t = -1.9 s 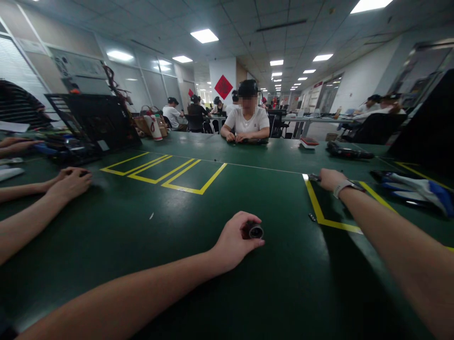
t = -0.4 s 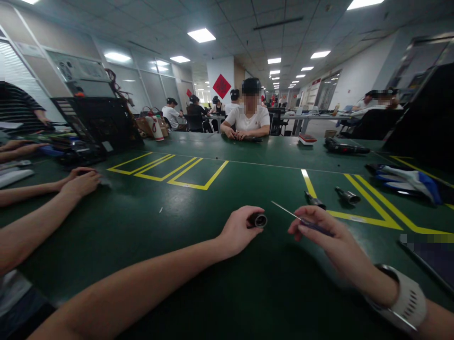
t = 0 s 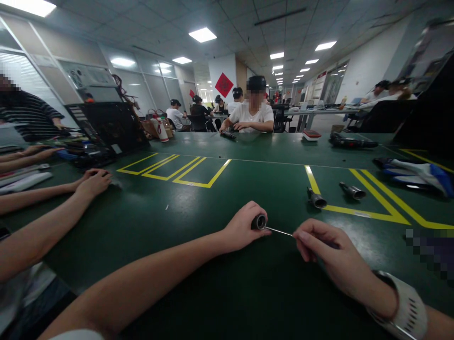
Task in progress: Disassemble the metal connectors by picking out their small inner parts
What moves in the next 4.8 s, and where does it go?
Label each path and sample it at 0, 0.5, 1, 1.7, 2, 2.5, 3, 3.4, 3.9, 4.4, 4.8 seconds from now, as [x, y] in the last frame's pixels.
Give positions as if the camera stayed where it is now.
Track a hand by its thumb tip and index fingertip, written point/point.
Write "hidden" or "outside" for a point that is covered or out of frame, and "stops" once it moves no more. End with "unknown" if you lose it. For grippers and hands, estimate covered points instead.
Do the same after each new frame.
cylindrical metal connector: [260, 222] [261, 236] [259, 232] [258, 231] [258, 229] [260, 229] [259, 227] [259, 228] [259, 232] [256, 214] [265, 208]
purple-handled screwdriver: [302, 238] [292, 267] [293, 238] [291, 240] [291, 237] [295, 238] [297, 237] [299, 241] [299, 241] [303, 220] [305, 207]
left hand: [270, 235]/[266, 223] [263, 238]/[265, 235] [263, 238]/[265, 235] [262, 236]/[264, 234] [267, 234]/[264, 233] [262, 232]/[263, 231] [265, 233]/[264, 229] [265, 233]/[265, 229] [268, 242]/[269, 238] [266, 223]/[265, 213] [277, 216]/[270, 210]
right hand: [296, 231]/[296, 246] [284, 271]/[278, 276] [290, 234]/[292, 245] [288, 238]/[289, 250] [292, 234]/[291, 242] [294, 233]/[295, 241] [295, 231]/[297, 241] [298, 233]/[302, 244] [295, 233]/[301, 246] [303, 222]/[300, 221] [299, 206]/[294, 209]

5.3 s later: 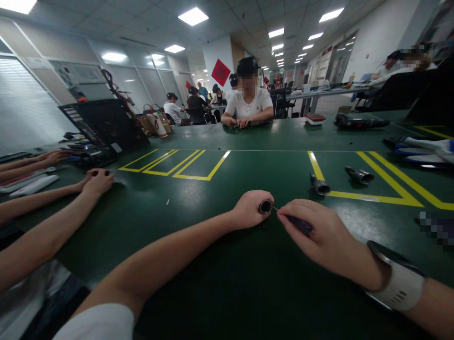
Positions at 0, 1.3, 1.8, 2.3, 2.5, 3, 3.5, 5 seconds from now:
cylindrical metal connector: [265, 207] [265, 207] [265, 206] [264, 206] [263, 203] [254, 197] [256, 205] [259, 205]
purple-handled screwdriver: [289, 218] [301, 202] [297, 207] [293, 209] [294, 204] [296, 206] [296, 208] [282, 217]
left hand: [272, 211]/[271, 211] [273, 210]/[271, 210] [273, 211]/[271, 210] [268, 208]/[268, 208] [268, 206]/[267, 206] [265, 210]/[262, 205] [267, 224]/[265, 214] [262, 210]/[263, 208]
right hand: [283, 221]/[274, 219] [297, 196]/[296, 201] [289, 207]/[284, 208] [286, 209]/[281, 206] [288, 203]/[283, 202] [294, 198]/[293, 202] [292, 200]/[291, 206] [277, 219]/[273, 226]

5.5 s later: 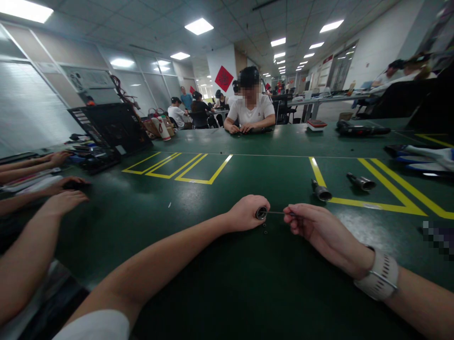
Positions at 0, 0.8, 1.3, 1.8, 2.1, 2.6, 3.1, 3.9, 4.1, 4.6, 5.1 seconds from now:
cylindrical metal connector: [261, 213] [262, 216] [258, 207] [258, 209] [251, 193] [260, 218] [267, 228] [269, 223] [274, 217] [290, 186] [292, 207]
purple-handled screwdriver: [289, 213] [293, 215] [297, 218] [310, 207] [288, 213] [283, 214] [283, 212] [310, 175] [316, 171] [322, 169] [311, 183]
left hand: [264, 217]/[266, 215] [264, 217]/[266, 215] [268, 224]/[268, 216] [266, 226]/[269, 218] [265, 202]/[256, 198] [272, 244]/[267, 224] [278, 239]/[277, 230] [278, 230]/[276, 229] [282, 225]/[280, 223] [296, 191]/[292, 188] [296, 213]/[292, 210]
right hand: [288, 205]/[284, 211] [291, 206]/[290, 216] [291, 208]/[293, 220] [306, 199]/[306, 204] [279, 218]/[274, 215] [275, 220]/[271, 214] [277, 218]/[272, 213] [320, 191]/[309, 190] [325, 191]/[314, 189] [324, 186]/[315, 183] [303, 184]/[296, 181]

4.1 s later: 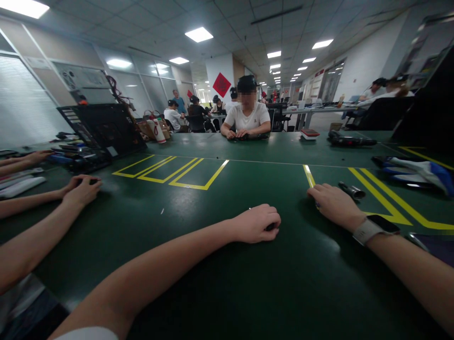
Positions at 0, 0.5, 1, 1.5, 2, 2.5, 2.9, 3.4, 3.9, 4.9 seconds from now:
cylindrical metal connector: [270, 227] [285, 194] [287, 217] [281, 263] [282, 260] [278, 260] [272, 233] [271, 221] [266, 226] [266, 243]
purple-handled screwdriver: [311, 180] [316, 179] [306, 193] [307, 228] [309, 222] [323, 226] [316, 241] [312, 243] [319, 243] [312, 293]
left hand: [278, 234]/[276, 232] [291, 199]/[287, 197] [292, 222]/[288, 219] [290, 273]/[287, 269] [297, 297]/[296, 256] [278, 272]/[290, 259] [272, 247]/[282, 234] [272, 235]/[282, 218] [266, 236]/[269, 215] [271, 246]/[272, 231]
right hand: [319, 200]/[309, 198] [318, 196]/[309, 192] [298, 194]/[292, 190] [299, 221]/[298, 231] [300, 222]/[297, 218] [316, 215]/[314, 227] [307, 230]/[307, 248] [301, 231]/[305, 251] [308, 232]/[308, 247] [298, 293]/[282, 280]

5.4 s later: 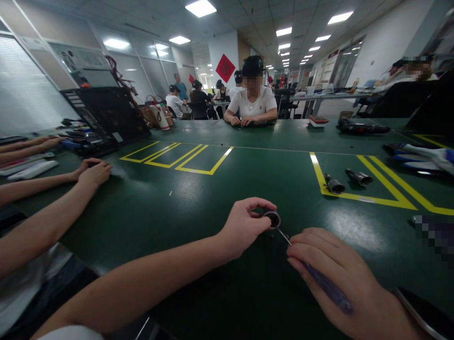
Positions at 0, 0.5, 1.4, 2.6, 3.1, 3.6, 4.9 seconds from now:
cylindrical metal connector: [272, 220] [263, 210] [268, 208] [269, 223] [264, 207] [265, 209] [268, 221]
purple-handled screwdriver: [309, 267] [331, 224] [303, 253] [302, 271] [311, 229] [315, 238] [306, 259]
left hand: [276, 222]/[278, 210] [267, 213]/[269, 202] [269, 213]/[270, 198] [273, 222]/[276, 213] [268, 217]/[267, 198] [267, 217]/[265, 201] [270, 220]/[276, 212]
right hand: [300, 264]/[282, 256] [320, 218]/[319, 230] [296, 251]/[291, 254] [295, 263]/[285, 263] [301, 222]/[298, 236] [298, 231]/[300, 249] [295, 258]/[283, 249]

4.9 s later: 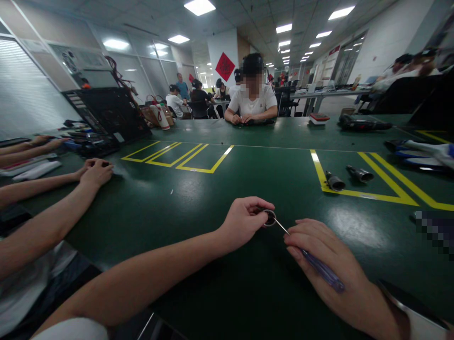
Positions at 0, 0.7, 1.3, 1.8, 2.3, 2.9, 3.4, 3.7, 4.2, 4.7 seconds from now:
cylindrical metal connector: [268, 217] [268, 216] [234, 176] [243, 171] [278, 213] [277, 212] [267, 188] [234, 168] [248, 176] [268, 192]
purple-handled screwdriver: [306, 253] [303, 250] [294, 251] [294, 246] [324, 230] [325, 236] [332, 215] [345, 173] [323, 201] [310, 218]
left hand: [270, 216]/[276, 208] [268, 213]/[274, 208] [238, 179]/[239, 172] [251, 177]/[245, 171] [292, 224]/[283, 214] [290, 217]/[281, 215] [280, 195]/[270, 190] [244, 170]/[239, 169] [259, 184]/[252, 177] [278, 198]/[273, 192]
right hand: [294, 253]/[282, 244] [294, 250]/[281, 244] [286, 253]/[277, 252] [286, 246]/[278, 249] [322, 226]/[307, 224] [314, 229]/[310, 243] [324, 209]/[315, 211] [335, 176]/[330, 173] [323, 210]/[317, 212] [309, 226]/[297, 226]

